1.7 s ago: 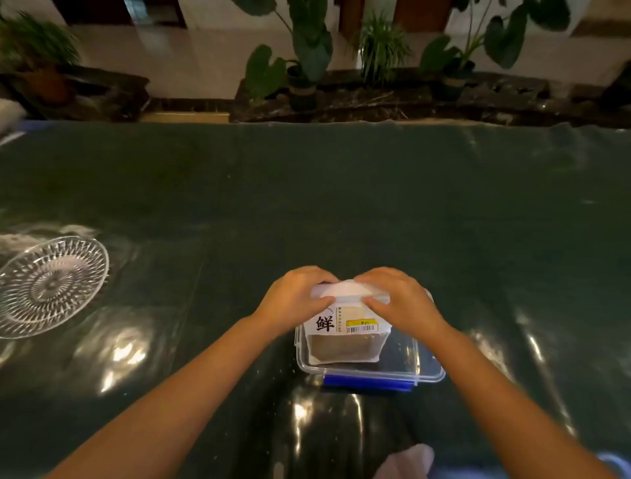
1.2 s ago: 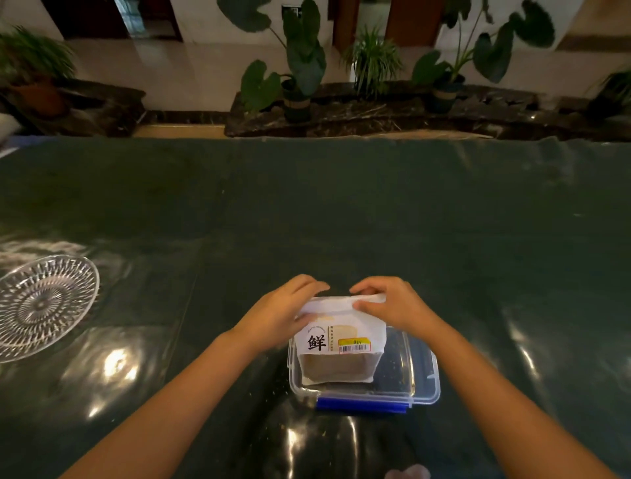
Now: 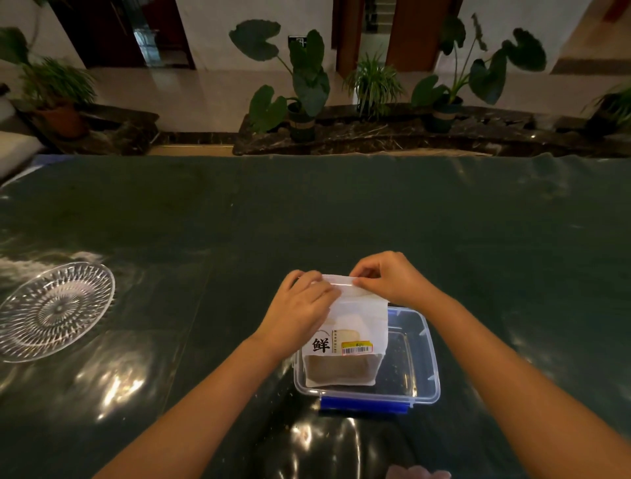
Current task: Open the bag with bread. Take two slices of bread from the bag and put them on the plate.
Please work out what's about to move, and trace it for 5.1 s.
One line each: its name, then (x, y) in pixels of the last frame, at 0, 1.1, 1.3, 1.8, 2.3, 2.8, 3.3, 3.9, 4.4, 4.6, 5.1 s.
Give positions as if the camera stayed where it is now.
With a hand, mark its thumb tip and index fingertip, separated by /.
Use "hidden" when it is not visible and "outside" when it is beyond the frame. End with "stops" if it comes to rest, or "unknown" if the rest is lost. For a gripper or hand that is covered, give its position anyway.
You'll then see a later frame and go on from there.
pair of bread slices: hidden (352, 323) (352, 323) (352, 323) (352, 323) (329, 328) (336, 326) (359, 287) (357, 229) (307, 221) outside
left hand: (324, 319)/(336, 295) (325, 341)/(328, 339) (341, 299)/(329, 301) (296, 292)/(299, 290) (318, 315)/(318, 318) (310, 319)/(312, 321) (312, 314)/(314, 316) (316, 302)/(317, 281) (316, 251)/(320, 223) (284, 235)/(280, 212) (11, 330)/(10, 304)
right hand: (352, 281)/(347, 282) (352, 316)/(349, 315) (363, 328)/(365, 321) (385, 338)/(391, 339) (360, 333)/(339, 316) (337, 328)/(339, 321) (349, 329)/(349, 325) (372, 288)/(359, 274) (350, 225)/(334, 207) (321, 223)/(312, 171) (99, 308)/(90, 280)

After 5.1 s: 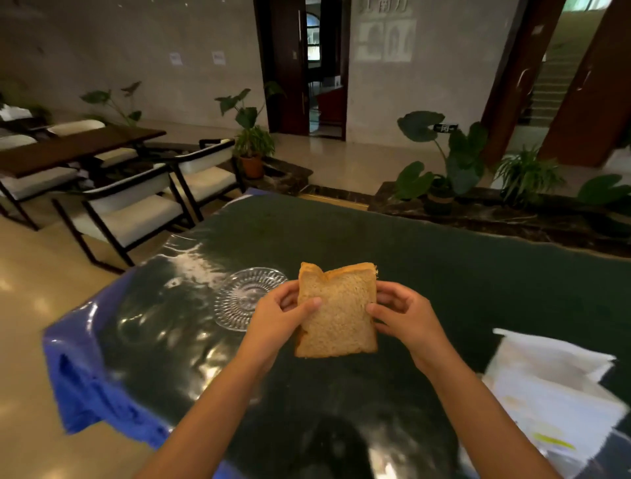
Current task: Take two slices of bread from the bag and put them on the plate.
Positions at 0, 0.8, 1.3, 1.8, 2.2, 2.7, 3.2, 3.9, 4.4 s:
pair of bread slices: (337, 310) (242, 270) (260, 265) (263, 267) (262, 266) (259, 269) (258, 278) (263, 282) (264, 283)
left hand: (321, 302)/(318, 284) (230, 276)/(234, 263) (250, 268)/(255, 261) (256, 270)/(259, 265) (256, 266)/(260, 264) (252, 269)/(255, 267) (246, 277)/(250, 273) (249, 280)/(254, 276) (265, 265)/(267, 259)
right hand: (367, 307)/(367, 284) (270, 278)/(277, 267) (278, 274)/(286, 268) (280, 273)/(286, 270) (280, 274)/(281, 272) (272, 275)/(277, 271) (269, 287)/(276, 283) (273, 287)/(279, 282) (278, 270)/(290, 266)

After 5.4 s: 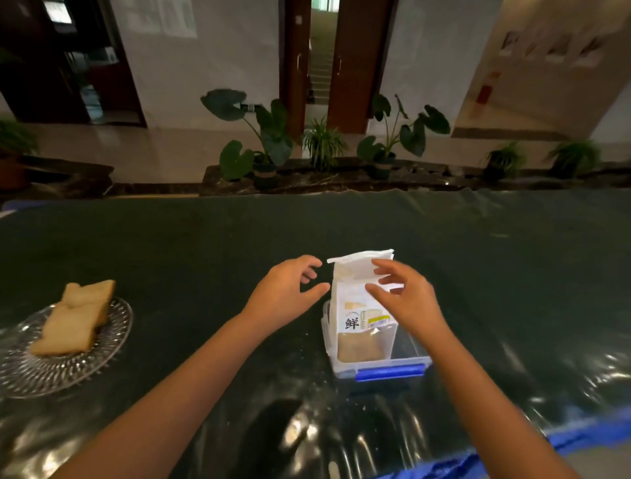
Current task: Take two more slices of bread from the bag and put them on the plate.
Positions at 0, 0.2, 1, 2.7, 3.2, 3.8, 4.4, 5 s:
white paper bread bag: (363, 308) (362, 313) (338, 332) (361, 341) (362, 341) (361, 338) (365, 337) (365, 319)
pair of bread slices: (361, 345) (361, 345) (361, 345) hidden hidden (347, 337) (369, 295) (377, 251)
left hand: (328, 283)/(322, 261) (343, 274)/(334, 258) (337, 288)/(340, 283) (347, 306)/(353, 301) (350, 306)/(356, 301) (349, 305)/(356, 301) (342, 294)/(347, 286) (380, 243)/(387, 228)
right hand: (366, 285)/(371, 262) (390, 275)/(391, 253) (413, 299)/(394, 290) unknown

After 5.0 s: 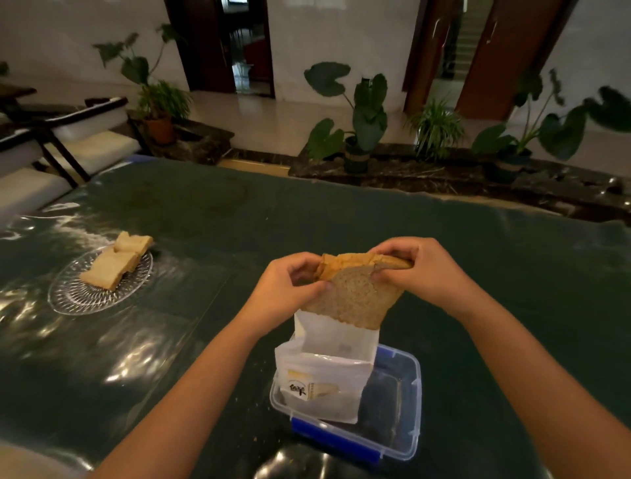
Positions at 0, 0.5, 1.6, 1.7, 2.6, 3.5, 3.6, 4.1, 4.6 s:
pair of bread slices: (355, 289) (339, 265) outside outside (63, 270) (98, 277) (99, 277) (97, 276) (86, 268)
left hand: (331, 285)/(337, 269) (314, 254)/(317, 241) outside outside (48, 260)/(55, 255) (89, 268)/(93, 262) (90, 269)/(93, 263) (82, 268)/(89, 259) (77, 266)/(76, 257)
right hand: (369, 276)/(362, 259) (362, 265)/(367, 238) (17, 262)/(19, 239) (2, 259)/(14, 238) (74, 265)/(84, 256) (108, 268)/(109, 262) (109, 268)/(112, 263) (108, 273)/(115, 269) (92, 266)/(98, 261)

